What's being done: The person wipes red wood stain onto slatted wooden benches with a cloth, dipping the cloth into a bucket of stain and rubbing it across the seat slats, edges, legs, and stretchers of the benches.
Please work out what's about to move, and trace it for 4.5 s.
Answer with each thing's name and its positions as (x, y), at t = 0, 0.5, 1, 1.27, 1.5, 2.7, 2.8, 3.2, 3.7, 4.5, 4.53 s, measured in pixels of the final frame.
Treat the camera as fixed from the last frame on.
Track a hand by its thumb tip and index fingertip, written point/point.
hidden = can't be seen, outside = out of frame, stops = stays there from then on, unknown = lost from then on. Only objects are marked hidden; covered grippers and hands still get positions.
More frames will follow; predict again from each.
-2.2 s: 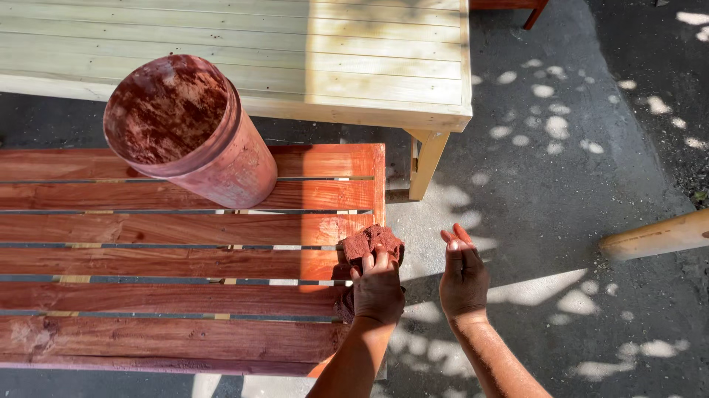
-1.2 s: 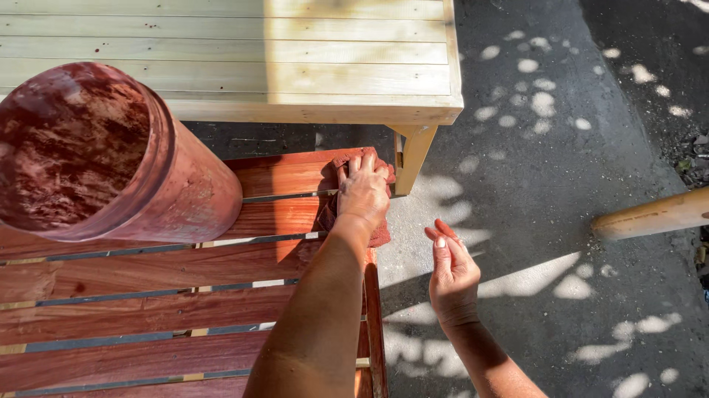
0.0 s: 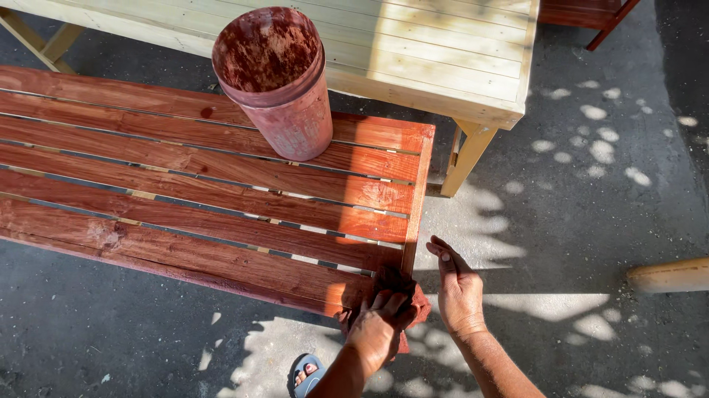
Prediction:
red-stained cloth rag: (390, 302) (349, 253) (340, 265) (275, 246) (232, 232) (300, 204) (302, 204) (312, 204) (298, 206) (305, 207) (304, 207)
red-stained plastic bucket: (277, 86) (277, 86) (277, 86) (277, 86) (277, 86) (229, 115) (214, 113) (229, 112) (223, 113) stops
left hand: (397, 327)/(414, 311) (360, 271)/(361, 248) (342, 288)/(359, 274) (262, 259)/(283, 244) (224, 239)/(234, 216) (320, 182)/(318, 182) (324, 160)/(325, 161) (335, 162)/(336, 159) (312, 155)/(321, 148) (315, 174)/(297, 164) (317, 174)/(303, 163)
right hand: (446, 251)/(431, 243) (457, 240)/(445, 232) (361, 191)/(355, 187) (333, 177)/(330, 176) (357, 165)/(352, 165) (295, 110)/(290, 94) (283, 114)/(275, 96) (298, 119)/(290, 97) (292, 124)/(286, 103) (282, 117)/(272, 100) (280, 118)/(271, 101)

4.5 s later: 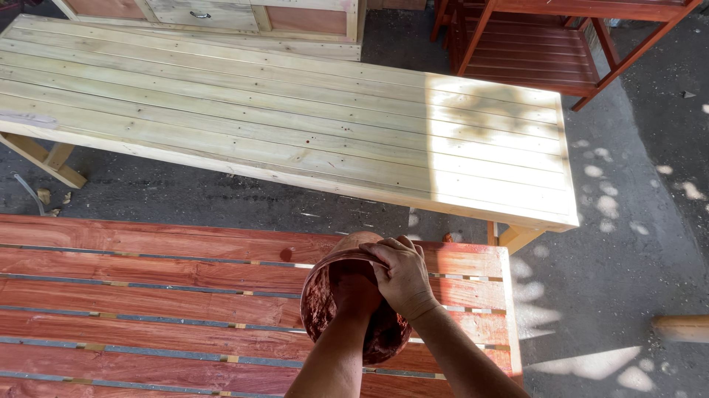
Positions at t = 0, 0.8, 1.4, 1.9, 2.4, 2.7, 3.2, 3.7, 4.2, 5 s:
red-stained cloth rag: (374, 316) (337, 276) (339, 278) (378, 305) (352, 268) (356, 267) (373, 292) (362, 267) (366, 272) (408, 232)
red-stained plastic bucket: (358, 298) (353, 298) (353, 299) (361, 298) (357, 297) (360, 296) (363, 294) (364, 293) (363, 288) (395, 250)
left hand: (385, 283)/(362, 267) (387, 278)/(378, 254) (376, 294)/(360, 259) (402, 274)/(388, 260) (373, 275)/(372, 250) (390, 296)/(369, 255) (386, 258)/(384, 258) (387, 292)/(375, 246) (399, 293)/(376, 266) (417, 253)/(401, 226)
right hand: (374, 262)/(364, 245) (375, 262)/(370, 243) (372, 266)/(365, 247) (386, 265)/(379, 246) (382, 265)/(377, 244) (384, 262)/(381, 245) (386, 259)/(383, 241) (386, 254)/(383, 238) (391, 248)/(388, 233) (437, 227)/(435, 223)

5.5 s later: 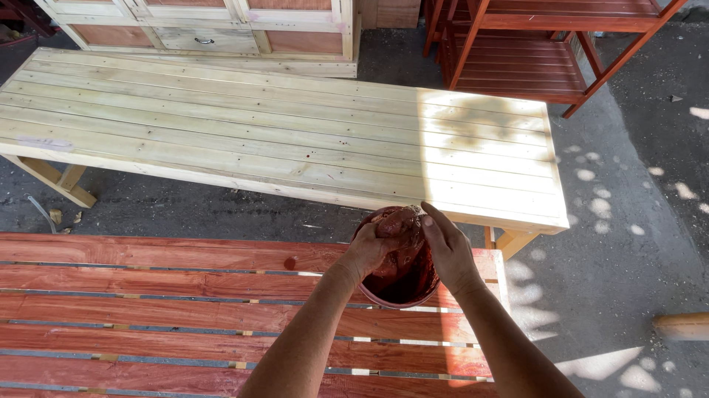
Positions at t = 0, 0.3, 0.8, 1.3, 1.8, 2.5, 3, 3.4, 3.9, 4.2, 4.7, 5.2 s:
red-stained cloth rag: (401, 238) (407, 236) (398, 235) (400, 239) (398, 238) (397, 255) (402, 243) (401, 238) (405, 227) (400, 229) (402, 230) (407, 220)
left hand: (410, 238)/(410, 224) (423, 254)/(413, 217) (387, 254)/(370, 223) (392, 243)/(375, 201) (404, 229)/(393, 225) (379, 236)/(373, 236) (413, 276)/(377, 208) (423, 223)/(413, 209) (416, 208)/(417, 193) (416, 211)/(410, 225) (378, 198)/(400, 204) (367, 217)/(383, 216)
right hand: (426, 215)/(426, 205) (398, 224)/(407, 220) (417, 228)/(413, 214) (410, 211)/(388, 212) (410, 213)/(401, 215) (397, 231)/(400, 234) (413, 263)/(400, 239) (401, 268)/(397, 220) (376, 262)/(377, 252) (371, 265)/(379, 254) (384, 247)/(389, 235) (386, 218)/(394, 208)

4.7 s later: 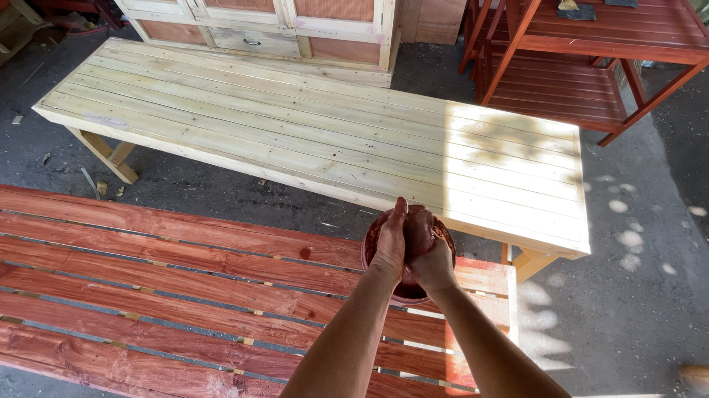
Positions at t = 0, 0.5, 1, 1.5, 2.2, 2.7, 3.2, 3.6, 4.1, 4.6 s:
red-stained cloth rag: (418, 235) (423, 226) (425, 224) (426, 229) (434, 237) (421, 230) (425, 223) (422, 175) (403, 219) (401, 256)
red-stained plastic bucket: (408, 256) (408, 256) (408, 256) (408, 256) (408, 256) (408, 256) (404, 258) (466, 200) (504, 165) (505, 164)
left hand: (398, 201)/(419, 210) (385, 218)/(401, 220) (388, 236)/(394, 227) (395, 236)/(406, 233) (419, 236)/(426, 237) (416, 246)/(409, 222) (430, 209)/(419, 198) (416, 162)/(400, 154) (412, 234)/(403, 215) (401, 275)/(394, 257)
right hand: (398, 250)/(405, 239) (403, 221)/(413, 212) (406, 223)/(414, 217) (428, 229)/(415, 216) (431, 234)/(439, 214) (430, 227)/(437, 229) (432, 253)/(427, 263) (488, 210)/(475, 220) (516, 169)/(498, 183) (418, 234)/(416, 226)

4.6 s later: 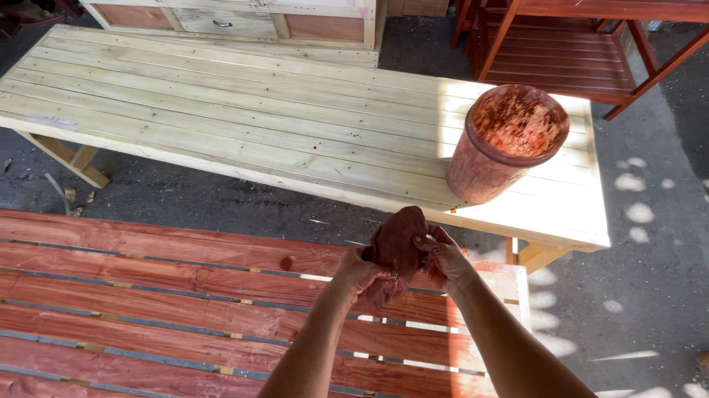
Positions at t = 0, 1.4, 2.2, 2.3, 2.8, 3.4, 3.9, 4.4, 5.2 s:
red-stained cloth rag: (394, 254) (331, 273) (487, 304) (494, 302) (381, 271) (224, 247) (141, 243) (84, 234) outside
left hand: (395, 275)/(387, 254) (342, 291)/(345, 259) (526, 309)/(527, 291) (526, 298)/(529, 269) (394, 291)/(394, 262) (229, 268)/(231, 232) (147, 258)/(146, 227) (87, 252)/(91, 224) outside
right hand: (411, 229)/(410, 220) (448, 281)/(445, 274) (526, 274)/(517, 267) (516, 274)/(506, 268) (412, 259)/(401, 257) (283, 240)/(272, 240) (192, 216)/(185, 221) (96, 216)/(98, 220) (8, 215)/(4, 221)

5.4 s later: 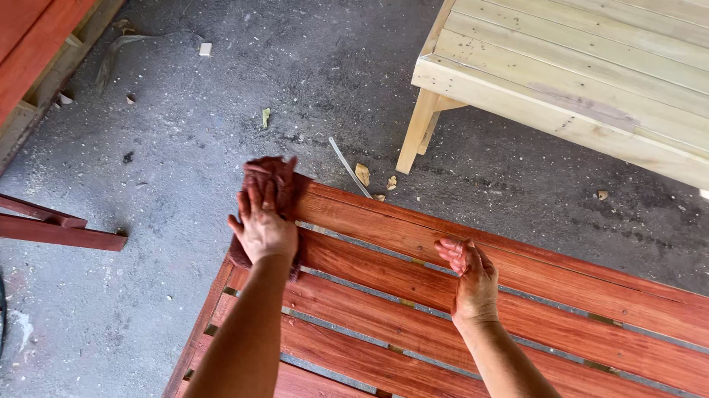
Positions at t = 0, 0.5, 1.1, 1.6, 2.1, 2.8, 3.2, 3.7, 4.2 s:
red-stained cloth rag: (268, 210) (150, 301) (223, 279) (362, 319) (589, 388) outside outside outside outside
left hand: (280, 217)/(268, 177) (141, 283)/(129, 258) (253, 277)/(235, 255) (389, 330)/(370, 290) outside/(599, 358) outside outside outside outside
right hand: (470, 240)/(445, 242) (474, 232)/(450, 234) (483, 248)/(453, 248) (605, 292)/(566, 285) outside outside outside outside outside

